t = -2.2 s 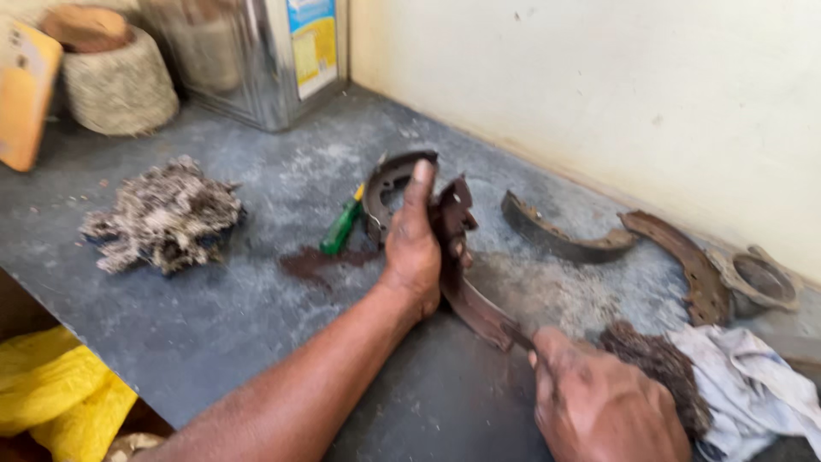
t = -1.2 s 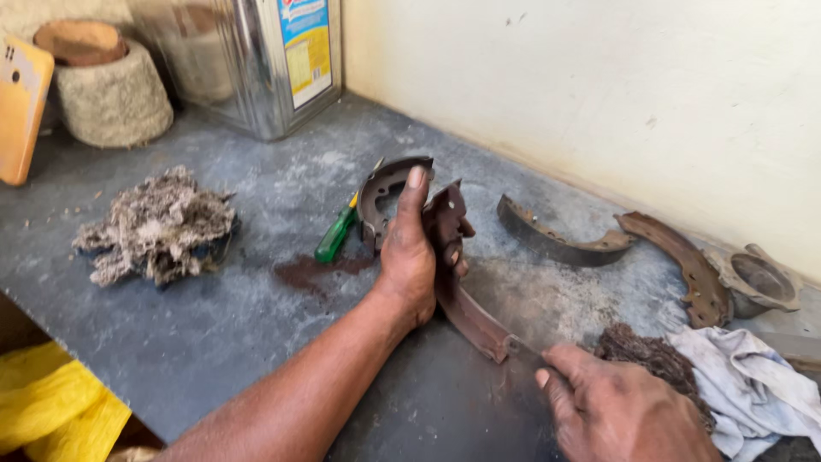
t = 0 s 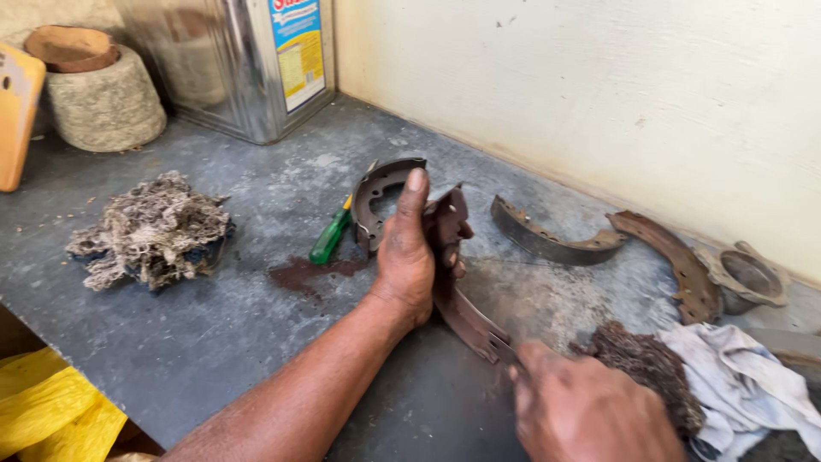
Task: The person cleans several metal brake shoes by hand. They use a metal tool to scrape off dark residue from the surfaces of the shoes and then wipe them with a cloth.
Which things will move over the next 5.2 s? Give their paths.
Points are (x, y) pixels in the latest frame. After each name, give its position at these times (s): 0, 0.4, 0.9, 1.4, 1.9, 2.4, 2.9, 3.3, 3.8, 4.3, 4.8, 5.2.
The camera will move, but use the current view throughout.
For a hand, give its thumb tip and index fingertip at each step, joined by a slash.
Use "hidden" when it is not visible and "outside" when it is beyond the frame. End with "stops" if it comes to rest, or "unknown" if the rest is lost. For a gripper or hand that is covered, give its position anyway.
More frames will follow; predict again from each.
flat metal scraper: (505, 352) (512, 357) (494, 345) (511, 361) (490, 348) (532, 349) (511, 359) (503, 356) (494, 355) (500, 355) (501, 355) (493, 347)
left hand: (413, 176)/(459, 216) (414, 176)/(463, 220) (417, 178)/(464, 217) (415, 178)/(464, 217) (413, 179)/(459, 218) (408, 180)/(457, 210) (410, 179)/(454, 209) (423, 183)/(465, 212) (428, 186)/(464, 215) (420, 183)/(454, 215) (419, 188)/(453, 213) (415, 190)/(447, 212)
right hand: (523, 370)/(525, 357) (526, 376)/(531, 365) (517, 367)/(523, 367) (527, 371)/(524, 351) (518, 383)/(521, 382) (545, 374)/(547, 377) (525, 380)/(528, 333) (529, 389)/(522, 362) (518, 383)/(512, 359) (520, 382)/(516, 358) (514, 375)/(512, 348) (511, 374)/(513, 356)

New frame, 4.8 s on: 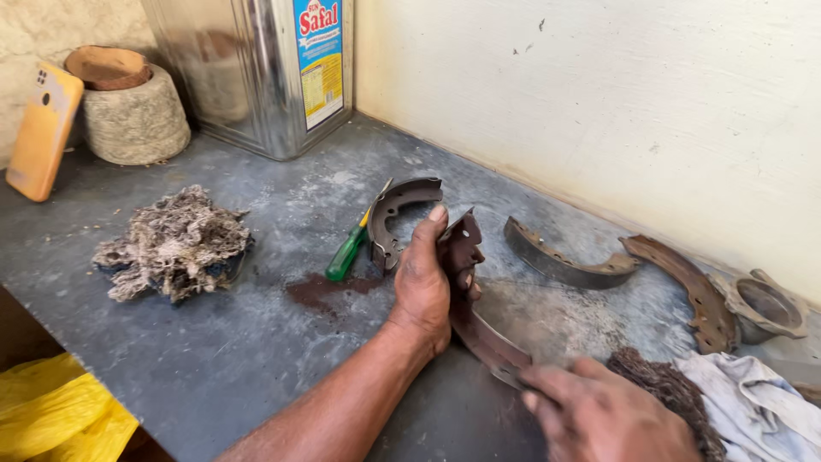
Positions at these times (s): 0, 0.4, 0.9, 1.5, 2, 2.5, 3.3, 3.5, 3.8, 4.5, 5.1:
rusty curved brake shoe: (464, 311) (465, 308) (492, 333) (491, 336) (495, 337) (502, 345) (505, 343) (492, 340) (493, 340) (497, 351) (501, 359)
flat metal scraper: (512, 377) (504, 369) (552, 386) (535, 377) (539, 377) (557, 385) (560, 381) (523, 371) (574, 371) (598, 372) (572, 351)
left hand: (435, 210)/(467, 235) (431, 212)/(461, 233) (469, 245)/(489, 256) (469, 238)/(479, 273) (474, 242)/(485, 279) (476, 247)/(488, 283) (477, 244)/(489, 279) (469, 244)/(481, 279) (452, 221)/(477, 270) (450, 258)/(470, 286) (472, 271)/(485, 316)
right hand: (525, 399)/(523, 371) (523, 398)/(523, 379) (574, 414)/(573, 391) (547, 403)/(541, 382) (568, 404)/(564, 384) (568, 400)/(555, 374) (577, 408)/(564, 384) (545, 403)/(540, 378) (611, 399)/(601, 387) (599, 397)/(598, 358) (586, 384)/(575, 345)

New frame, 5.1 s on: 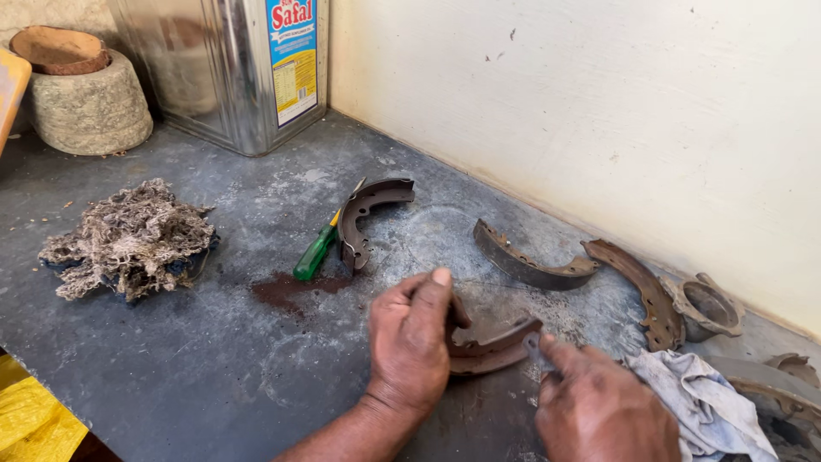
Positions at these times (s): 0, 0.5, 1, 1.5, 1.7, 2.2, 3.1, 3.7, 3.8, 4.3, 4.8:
rusty curved brake shoe: (471, 357) (485, 357) (485, 351) (485, 349) (482, 349) (491, 347) (489, 339) (512, 343) (514, 343) stops
flat metal scraper: (539, 350) (528, 367) (546, 358) (538, 357) (524, 361) (518, 368) (523, 361) (554, 350) (554, 348) (564, 331) (571, 319)
left hand: (445, 272)/(457, 315) (463, 283)/(475, 325) (454, 277)/(469, 323) (459, 279)/(467, 323) (453, 278)/(467, 321) (464, 281)/(460, 322) (457, 280)/(472, 316) (487, 295)/(478, 329) (485, 301)/(478, 322) (471, 298)/(489, 304) (479, 301)/(498, 306)
right hand: (551, 381)/(542, 344) (543, 400)/(541, 360) (566, 385)/(560, 348) (547, 394)/(550, 351) (533, 382)/(535, 347) (524, 382)/(527, 345) (522, 379)/(523, 346) (556, 371)/(560, 334) (561, 370)/(568, 340) (567, 355)/(574, 310) (587, 349)/(585, 314)

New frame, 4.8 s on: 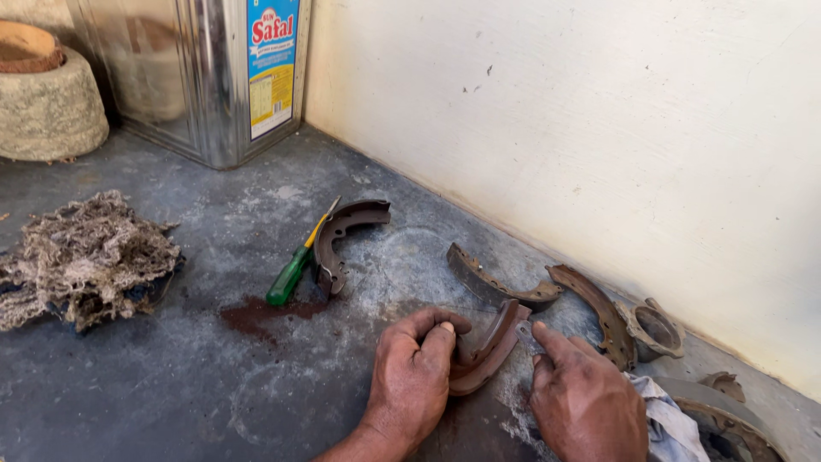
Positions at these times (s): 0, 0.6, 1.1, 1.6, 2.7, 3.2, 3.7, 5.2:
flat metal scraper: (530, 340) (508, 370) (519, 349) (495, 382) (496, 371) (484, 381) (472, 391) (506, 378)
left hand: (447, 328)/(464, 332) (449, 337)/(461, 342) (445, 337)/(457, 345) (444, 336)/(455, 346) (448, 338)/(457, 345) (446, 339)/(455, 340) (448, 333)/(457, 343) (448, 338)/(457, 349)
right hand: (545, 370)/(542, 335) (521, 386)/(514, 359) (532, 371)/(529, 341) (507, 401)/(503, 368) (521, 387)/(510, 371) (490, 409)/(479, 386) (476, 410)/(469, 379) (523, 395)/(505, 367)

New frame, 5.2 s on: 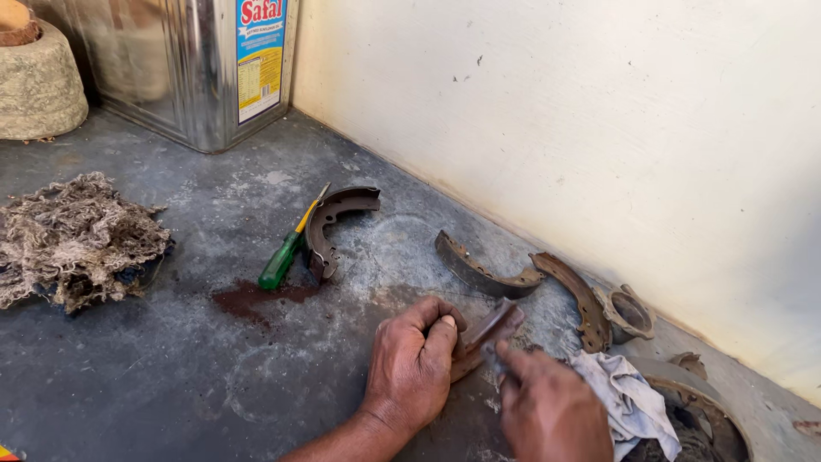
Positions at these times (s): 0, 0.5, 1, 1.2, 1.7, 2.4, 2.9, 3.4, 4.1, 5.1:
rusty curved brake shoe: (477, 344) (474, 347) (483, 335) (487, 340) (489, 340) (488, 336) (487, 336) (505, 335) stops
flat metal scraper: (496, 359) (502, 367) (489, 370) (492, 369) (491, 365) (494, 360) (529, 362) (509, 329) (504, 332) (498, 349)
left hand: (446, 320)/(453, 331) (451, 321)/(452, 328) (462, 329)/(463, 337) (461, 332)/(464, 340) (461, 332)/(460, 341) (461, 333)/(460, 341) (476, 266)/(469, 310) (504, 290)/(481, 321) (494, 295)/(473, 334) (498, 290)/(480, 325)
right hand: (513, 376)/(496, 350) (517, 387)/(513, 353) (492, 386)/(496, 346) (495, 385)/(497, 352) (502, 389)/(502, 357) (511, 378)/(503, 345) (523, 361)/(525, 340) (517, 344)/(517, 316) (514, 346)/(511, 327) (509, 360)/(506, 329)

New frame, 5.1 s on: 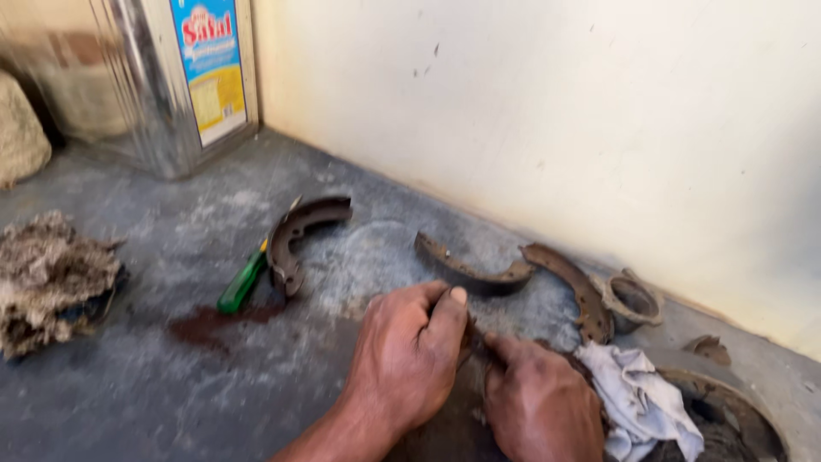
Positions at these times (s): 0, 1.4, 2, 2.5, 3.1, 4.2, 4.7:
flat metal scraper: (484, 350) (486, 350) (480, 354) (502, 332) (489, 334) (488, 337) (482, 349)
right hand: (495, 362)/(491, 328) (492, 361)/(492, 326) (482, 362)/(484, 330) (506, 337)/(508, 311) (497, 346)/(496, 325) (495, 350)/(497, 323) (490, 358)/(485, 330)

